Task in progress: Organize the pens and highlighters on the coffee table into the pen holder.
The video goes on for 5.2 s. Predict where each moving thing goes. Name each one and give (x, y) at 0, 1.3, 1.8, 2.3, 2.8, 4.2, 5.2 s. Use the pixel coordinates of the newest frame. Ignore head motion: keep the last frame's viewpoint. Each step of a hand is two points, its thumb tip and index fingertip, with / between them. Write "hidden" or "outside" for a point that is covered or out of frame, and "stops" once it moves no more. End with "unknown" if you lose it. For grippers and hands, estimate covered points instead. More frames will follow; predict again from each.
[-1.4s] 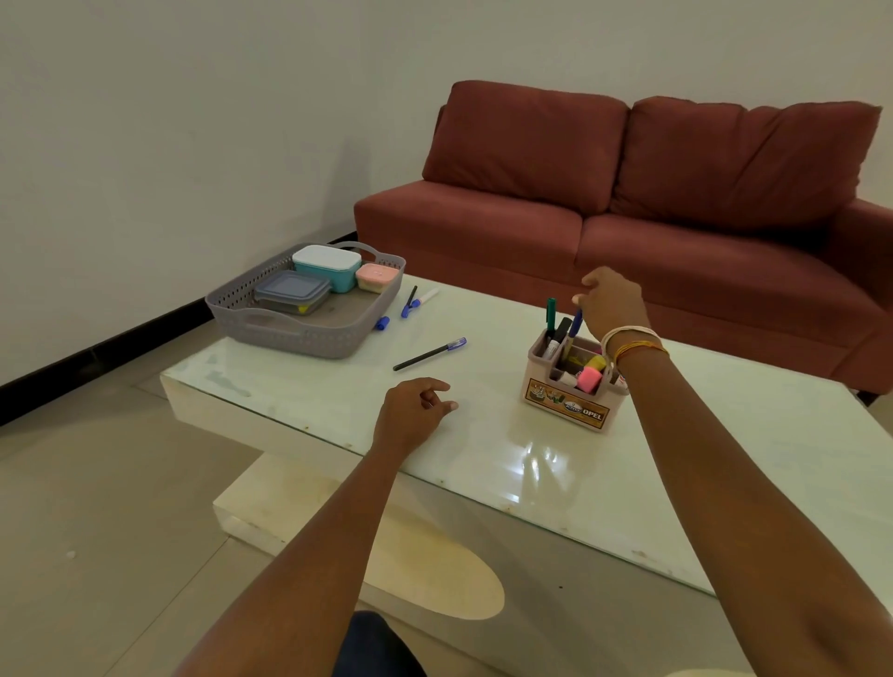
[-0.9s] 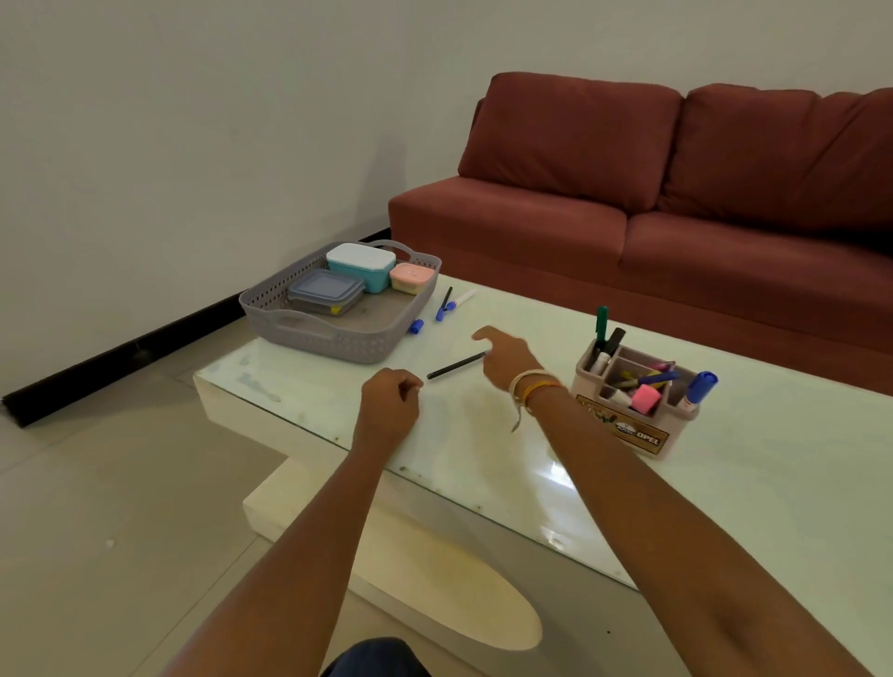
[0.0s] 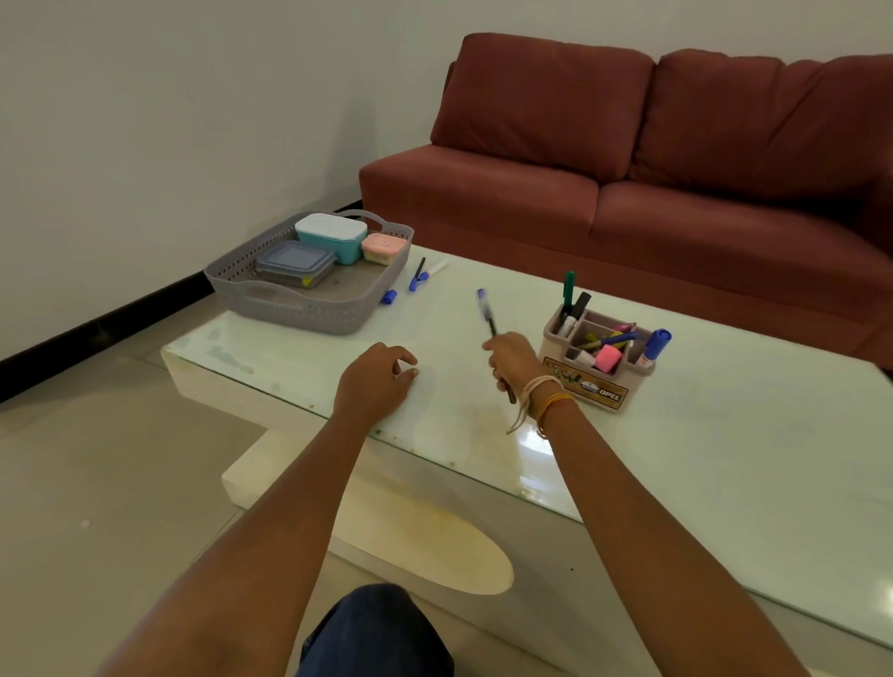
black pen with clear blue cap: (495, 339) (585, 307) stops
white marker with blue tip: (433, 271) (433, 271) (433, 271) (430, 267) (411, 285) (449, 371) (466, 377)
blue marker cap: (388, 297) (388, 297) (388, 297) (388, 297) (392, 301) (417, 356) (442, 371)
left hand: (413, 365)/(412, 360) (393, 351)/(393, 342) (395, 338)/(413, 330) (402, 331)/(406, 324) (395, 323)/(398, 326) (417, 364)/(425, 350) (441, 377)/(442, 367)
right hand: (490, 341)/(484, 349) (446, 320)/(445, 299) (439, 279)/(430, 267) (422, 278)/(426, 281) (386, 307)/(399, 304) (450, 368)/(443, 354) (471, 375)/(463, 364)

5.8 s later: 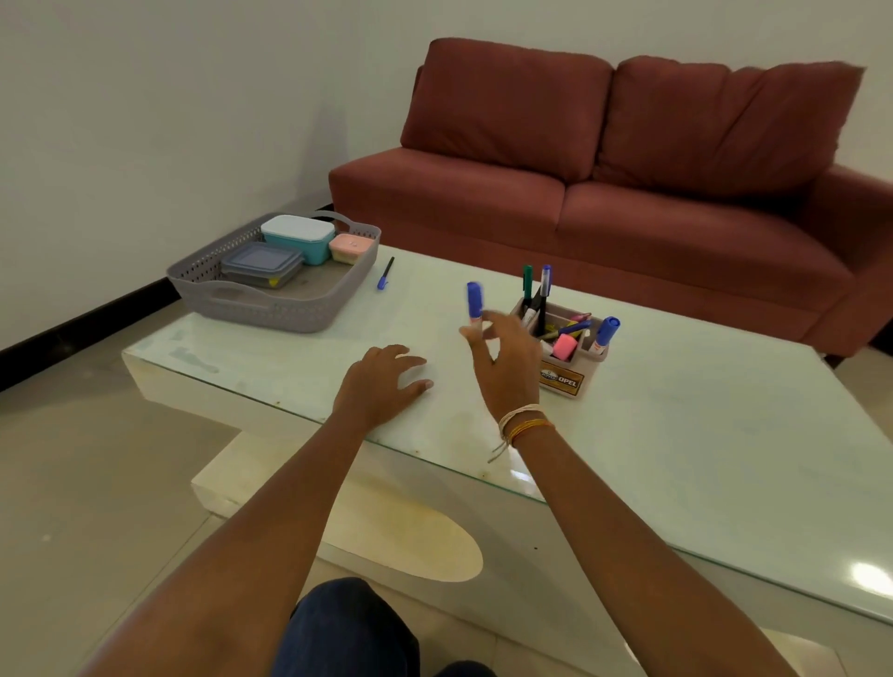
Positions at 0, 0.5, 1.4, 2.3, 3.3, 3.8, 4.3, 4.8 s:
white marker with blue tip: (476, 324) (625, 297) (567, 303) stops
blue marker cap: (474, 299) (641, 274) (572, 281) stops
black pen with solid blue cap: (385, 274) (385, 274) (385, 274) (407, 308) (550, 261) (527, 300) stops
beige pen holder: (561, 355) (561, 355) (561, 355) (561, 355) (561, 355) (561, 355) (508, 349) (349, 250)
left hand: (432, 380)/(423, 359) (423, 376)/(423, 356) (371, 350)/(373, 342) (365, 331)/(367, 337) (434, 378)/(461, 365) (476, 343)/(473, 357) (459, 315)/(461, 327) (313, 231)/(294, 229)
right hand: (469, 323)/(477, 320) (623, 286)/(623, 265) (411, 327)/(395, 322) (429, 327)/(428, 319) (574, 259)/(584, 251) (666, 290)/(651, 288) (547, 322)/(528, 320) (382, 209)/(373, 219)

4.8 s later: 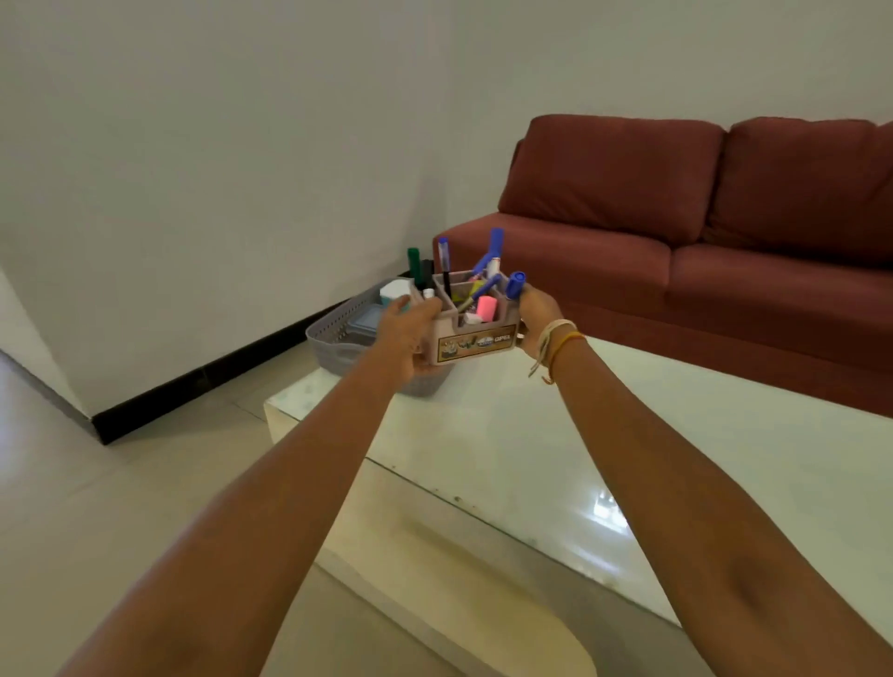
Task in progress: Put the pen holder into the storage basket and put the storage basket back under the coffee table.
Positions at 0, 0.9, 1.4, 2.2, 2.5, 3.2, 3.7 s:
beige pen holder: (470, 322) (445, 339) (447, 365) (270, 445) stops
gray storage basket: (374, 339) (374, 339) (374, 339) (191, 458) (71, 526) (282, 623) (422, 604)
left hand: (442, 306)/(421, 302) (443, 330)/(431, 334) (413, 352)/(393, 346) (113, 505)/(60, 508) outside outside/(189, 669) (366, 637)/(351, 597)
right hand: (504, 285)/(494, 294) (455, 352)/(462, 344) (466, 380)/(478, 365) (309, 470)/(310, 439) (215, 531)/(224, 486) (368, 674)/(374, 617) (479, 653)/(496, 619)

